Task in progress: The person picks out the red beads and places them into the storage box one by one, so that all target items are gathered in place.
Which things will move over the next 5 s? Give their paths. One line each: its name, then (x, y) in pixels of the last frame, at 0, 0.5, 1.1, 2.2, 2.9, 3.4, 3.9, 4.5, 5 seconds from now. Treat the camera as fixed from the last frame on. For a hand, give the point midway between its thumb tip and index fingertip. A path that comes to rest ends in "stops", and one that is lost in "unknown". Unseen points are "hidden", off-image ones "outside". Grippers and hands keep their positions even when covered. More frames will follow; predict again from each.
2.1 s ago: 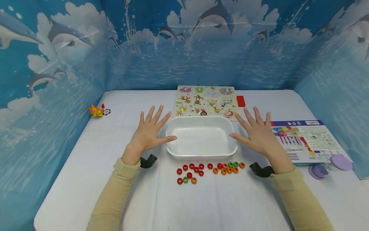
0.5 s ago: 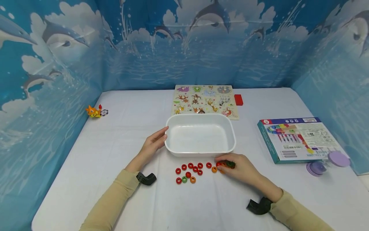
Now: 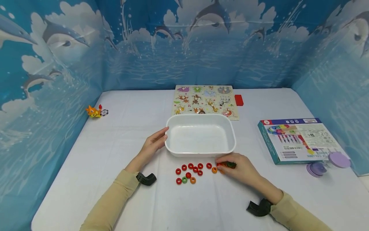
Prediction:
red bead: (219, 164) (210, 154) (176, 131) (178, 134) stops
red bead: (209, 166) (209, 166) (209, 166) (209, 166) (209, 166) (209, 166) (199, 147) (182, 130) (182, 133)
right hand: (222, 165) (217, 155) (182, 130) (217, 161) (214, 166) (214, 166) (205, 147) (187, 130) (187, 132)

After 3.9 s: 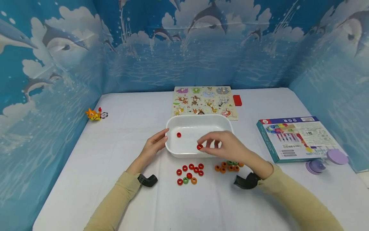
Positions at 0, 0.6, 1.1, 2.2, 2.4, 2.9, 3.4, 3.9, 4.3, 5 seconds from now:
red bead: (199, 147) (181, 131) (182, 134) stops
red bead: (201, 166) (201, 166) (201, 166) (201, 166) (201, 166) (201, 167) (204, 163) (194, 124) (187, 131) (188, 134)
right hand: (205, 147) (187, 130) (187, 133) (207, 168) (207, 167) (206, 167) (210, 163) (199, 124) (193, 130) (195, 128)

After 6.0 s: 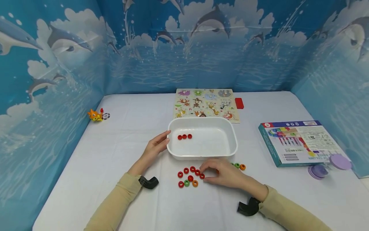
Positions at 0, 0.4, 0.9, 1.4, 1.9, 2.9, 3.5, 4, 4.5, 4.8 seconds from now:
red bead: (202, 176) (202, 175) (206, 161) (195, 129) (194, 134) stops
red bead: (197, 173) (197, 173) (197, 173) (197, 173) (197, 173) (197, 173) (197, 173) (197, 173) (204, 177) (203, 144)
right hand: (207, 176) (207, 176) (212, 162) (201, 130) (199, 134) (210, 163) (204, 175) (202, 174) (209, 177) (209, 145)

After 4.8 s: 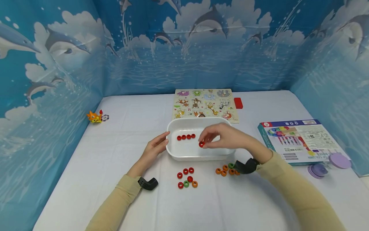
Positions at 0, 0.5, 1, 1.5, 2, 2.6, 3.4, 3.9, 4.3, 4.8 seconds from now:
red bead: (201, 144) (198, 133) (197, 136) stops
red bead: (191, 170) (191, 170) (191, 170) (191, 170) (191, 170) (192, 172) (194, 146) (177, 140) (179, 144) (179, 145)
right hand: (207, 146) (203, 132) (202, 132) (203, 158) (198, 172) (198, 173) (199, 147) (182, 141) (182, 140) (190, 149)

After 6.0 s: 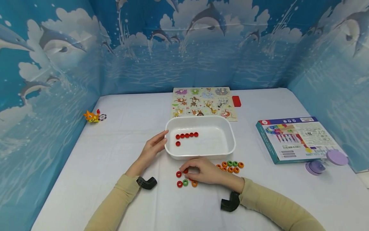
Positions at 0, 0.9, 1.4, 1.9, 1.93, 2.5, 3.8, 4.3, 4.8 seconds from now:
red bead: (186, 171) (185, 174) (179, 134) (182, 139) (182, 140) (182, 143) stops
red bead: (189, 178) (189, 178) (189, 178) (189, 178) (189, 178) (189, 178) (189, 178) (197, 177) (199, 165)
right hand: (188, 174) (188, 175) (183, 134) (185, 139) (185, 139) (184, 139) (201, 177) (202, 177) (204, 165)

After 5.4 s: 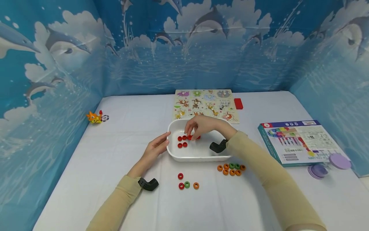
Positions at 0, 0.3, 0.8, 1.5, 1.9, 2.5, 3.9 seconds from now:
red bead: (180, 176) (180, 176) (180, 176) (180, 176) (181, 176) (192, 143) hidden
right hand: (194, 136) (193, 142) (195, 133) (184, 177) (184, 177) (198, 143) (192, 142)

